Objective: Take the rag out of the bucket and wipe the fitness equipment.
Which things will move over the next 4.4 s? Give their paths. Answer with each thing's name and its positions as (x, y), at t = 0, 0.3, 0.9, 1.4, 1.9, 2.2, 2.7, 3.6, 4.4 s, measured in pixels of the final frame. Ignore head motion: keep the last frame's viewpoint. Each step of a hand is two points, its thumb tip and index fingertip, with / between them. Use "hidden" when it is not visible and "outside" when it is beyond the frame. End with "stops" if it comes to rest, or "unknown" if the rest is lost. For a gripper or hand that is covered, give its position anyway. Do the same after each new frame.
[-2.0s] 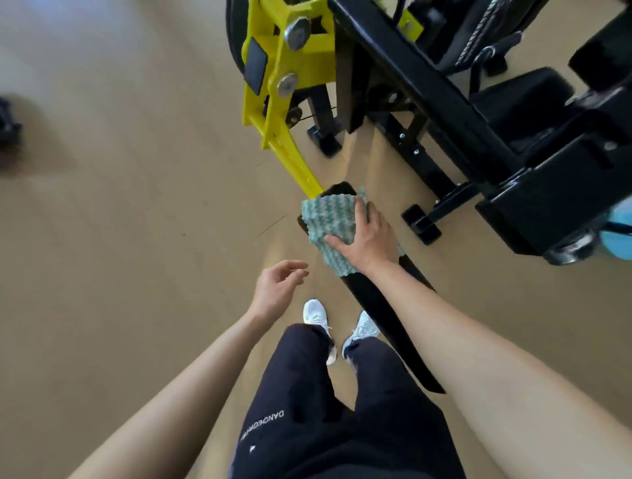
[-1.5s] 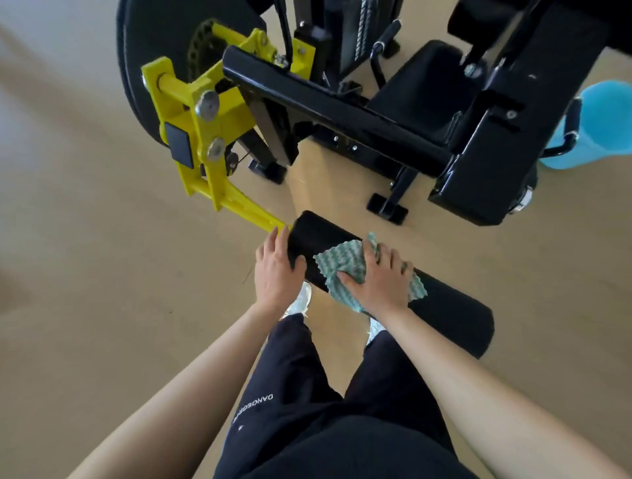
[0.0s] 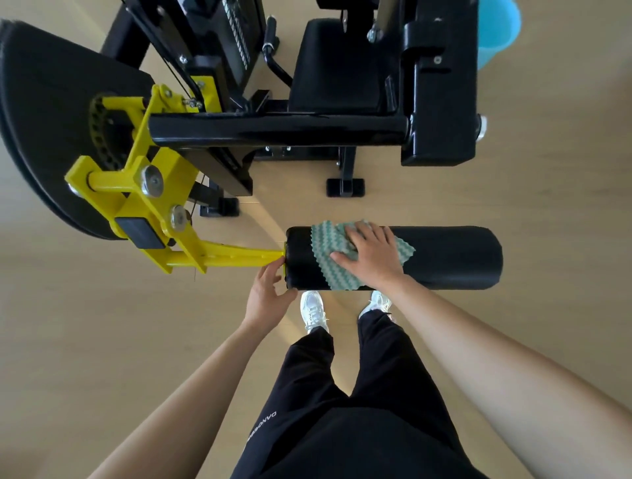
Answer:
green striped rag: (351, 254) (365, 253) (315, 246) (445, 244) (422, 248) (334, 251) (334, 251) (395, 251) (338, 248)
left hand: (295, 289)/(281, 258) (365, 266)/(367, 233) (329, 245)/(314, 227) (475, 249)/(462, 227) (442, 249)/(425, 232) (358, 247)/(334, 233) (363, 233)/(349, 223) (415, 249)/(402, 230) (370, 231)/(355, 224)
right hand: (331, 254)/(345, 227) (411, 250)/(425, 231) (439, 254)/(458, 234) (500, 253)/(487, 253) (500, 252)/(491, 254) (489, 232)/(481, 249) (488, 267)/(486, 251) (499, 280)/(491, 273) (489, 267)/(492, 259)

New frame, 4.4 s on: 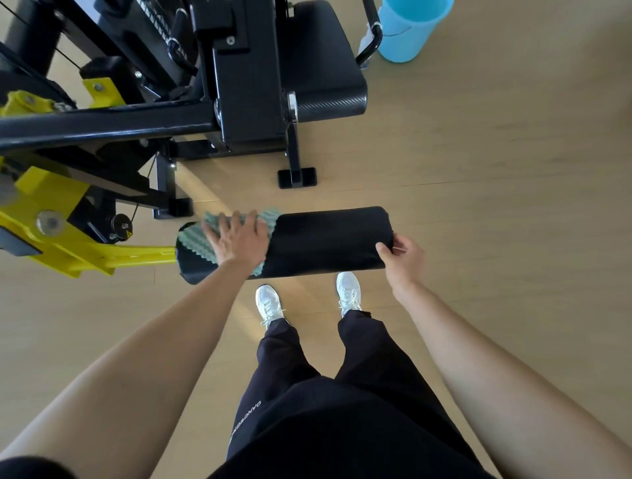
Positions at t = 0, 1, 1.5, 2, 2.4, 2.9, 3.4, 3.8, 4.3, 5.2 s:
green striped rag: (231, 239) (229, 241) (212, 244) (355, 226) (303, 233) (225, 241) (247, 237) (355, 229) (243, 240) (359, 226)
left hand: (259, 220)/(253, 213) (248, 230)/(236, 220) (231, 229)/(221, 218) (379, 239)/(383, 210) (317, 229)/(310, 212) (241, 235)/(228, 219) (272, 218)/(267, 213) (382, 241)/(387, 215) (257, 227)/(250, 215) (376, 237)/(382, 214)
right hand: (380, 246)/(385, 237) (383, 234)/(384, 233) (382, 228)/(386, 225) (386, 256)/(390, 245) (384, 253)/(389, 246) (373, 207)/(375, 214) (379, 242)/(388, 238) (385, 257)/(389, 250) (387, 236)/(388, 236) (384, 248)/(389, 240)

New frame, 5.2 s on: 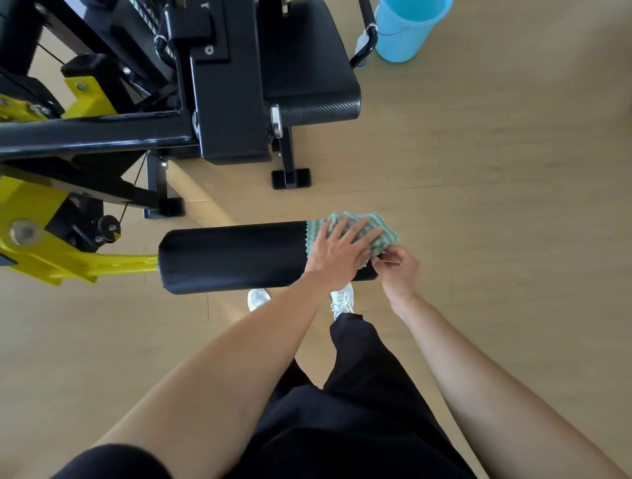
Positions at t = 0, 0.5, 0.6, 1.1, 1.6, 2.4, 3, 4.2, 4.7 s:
green striped rag: (350, 237) (187, 251) (188, 250) (256, 246) (344, 236) (213, 245) (182, 256) (335, 250) (303, 245)
left hand: (367, 249)/(373, 225) (201, 235)/(189, 230) (200, 234)/(189, 228) (284, 232)/(279, 217) (374, 234)/(373, 211) (233, 228)/(225, 226) (188, 261)/(180, 240) (214, 287)/(185, 252) (207, 289)/(186, 252)
right hand: (375, 260)/(380, 252) (374, 259)/(380, 249) (375, 257)/(381, 247) (371, 242)/(377, 228) (379, 277)/(380, 266) (344, 266)/(360, 245) (290, 294)/(291, 261) (300, 248)/(324, 222) (293, 275)/(297, 240)

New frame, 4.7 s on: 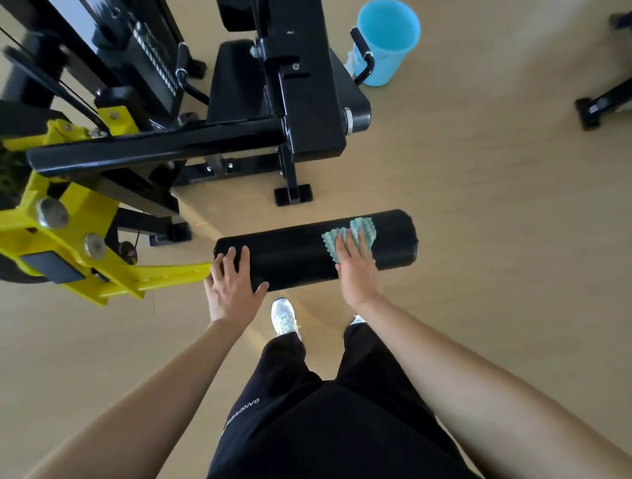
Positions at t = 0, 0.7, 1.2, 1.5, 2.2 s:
green striped rag: (350, 238) (459, 245) (550, 203) (567, 129) outside
left hand: (263, 289)/(240, 256) (420, 261)/(412, 248) (557, 204)/(552, 182) (558, 119)/(560, 113) outside
right hand: (343, 266)/(343, 234) (466, 242)/(473, 246) (552, 188)/(538, 197) (567, 140)/(571, 128) outside

